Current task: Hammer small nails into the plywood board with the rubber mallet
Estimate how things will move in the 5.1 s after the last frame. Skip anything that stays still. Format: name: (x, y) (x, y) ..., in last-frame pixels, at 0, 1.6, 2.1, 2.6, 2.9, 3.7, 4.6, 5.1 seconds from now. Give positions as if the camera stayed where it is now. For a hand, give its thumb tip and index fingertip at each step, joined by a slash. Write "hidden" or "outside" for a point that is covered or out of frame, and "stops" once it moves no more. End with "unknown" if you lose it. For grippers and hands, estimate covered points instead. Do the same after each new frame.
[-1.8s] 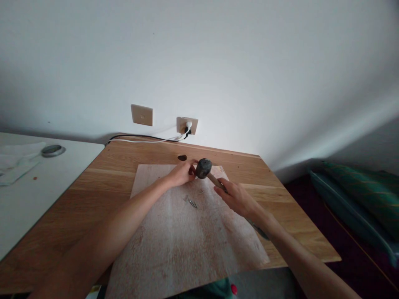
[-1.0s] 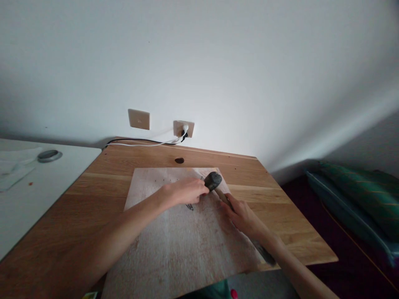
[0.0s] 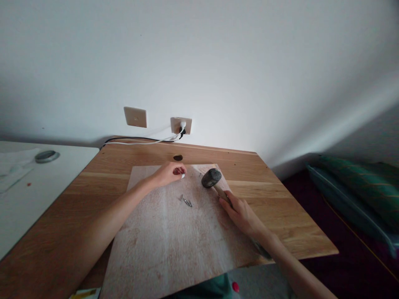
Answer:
black rubber mallet: (220, 191) (210, 191) (209, 191) (210, 191) (210, 191) (193, 180) (209, 192) (210, 192)
small metal nail: hidden hidden (179, 181) (176, 173) (176, 173) (174, 176) stops
left hand: (183, 175)/(185, 176) (182, 187)/(191, 187) (173, 184)/(179, 183) (173, 176)/(177, 176) (173, 176)/(177, 177) (172, 178)/(180, 168) (184, 204)/(188, 206) (173, 187)/(175, 190)
right hand: (221, 198)/(219, 201) (211, 198)/(211, 203) (211, 199)/(210, 200) (211, 199)/(211, 203) (211, 199)/(211, 204) (194, 187)/(195, 193) (210, 200)/(210, 203) (210, 200)/(211, 205)

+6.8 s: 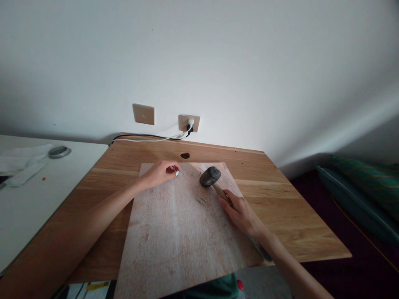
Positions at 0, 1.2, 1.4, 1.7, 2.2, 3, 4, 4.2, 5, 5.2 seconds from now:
black rubber mallet: (219, 190) (194, 178) (194, 177) (216, 189) (219, 190) (219, 191) (188, 175) (188, 174) (213, 189) (213, 189)
small metal nail: (180, 172) (169, 174) (170, 174) hidden hidden (172, 174) stops
left hand: (175, 173)/(180, 174) (173, 176)/(181, 164) (173, 176)/(181, 163) (185, 184)/(187, 180) (187, 189)/(191, 192) (165, 176)/(172, 175) (166, 175)/(172, 165) (166, 176)/(172, 166) (204, 205)/(206, 207) (202, 206)/(203, 208)
right hand: (220, 198)/(219, 201) (195, 184)/(197, 190) (196, 184)/(198, 190) (216, 195)/(217, 199) (220, 198)/(219, 199) (220, 197)/(219, 200) (190, 182)/(191, 187) (189, 182)/(191, 186) (214, 195)/(214, 201) (214, 196)/(213, 200)

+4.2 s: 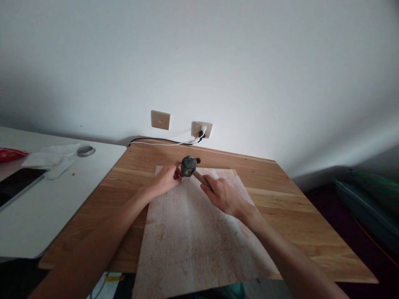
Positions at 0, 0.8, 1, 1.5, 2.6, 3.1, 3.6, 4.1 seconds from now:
black rubber mallet: (201, 178) (224, 194) (224, 194) (224, 194) (194, 180) stops
left hand: (179, 178)/(185, 169) (216, 210)/(218, 212) (214, 210)/(215, 213) (173, 175)/(176, 175) (171, 179)/(177, 167) stops
right hand: (203, 186)/(203, 190) (226, 201)/(225, 206) (225, 201)/(224, 205) (226, 201)/(225, 206) (195, 188)/(194, 192) stops

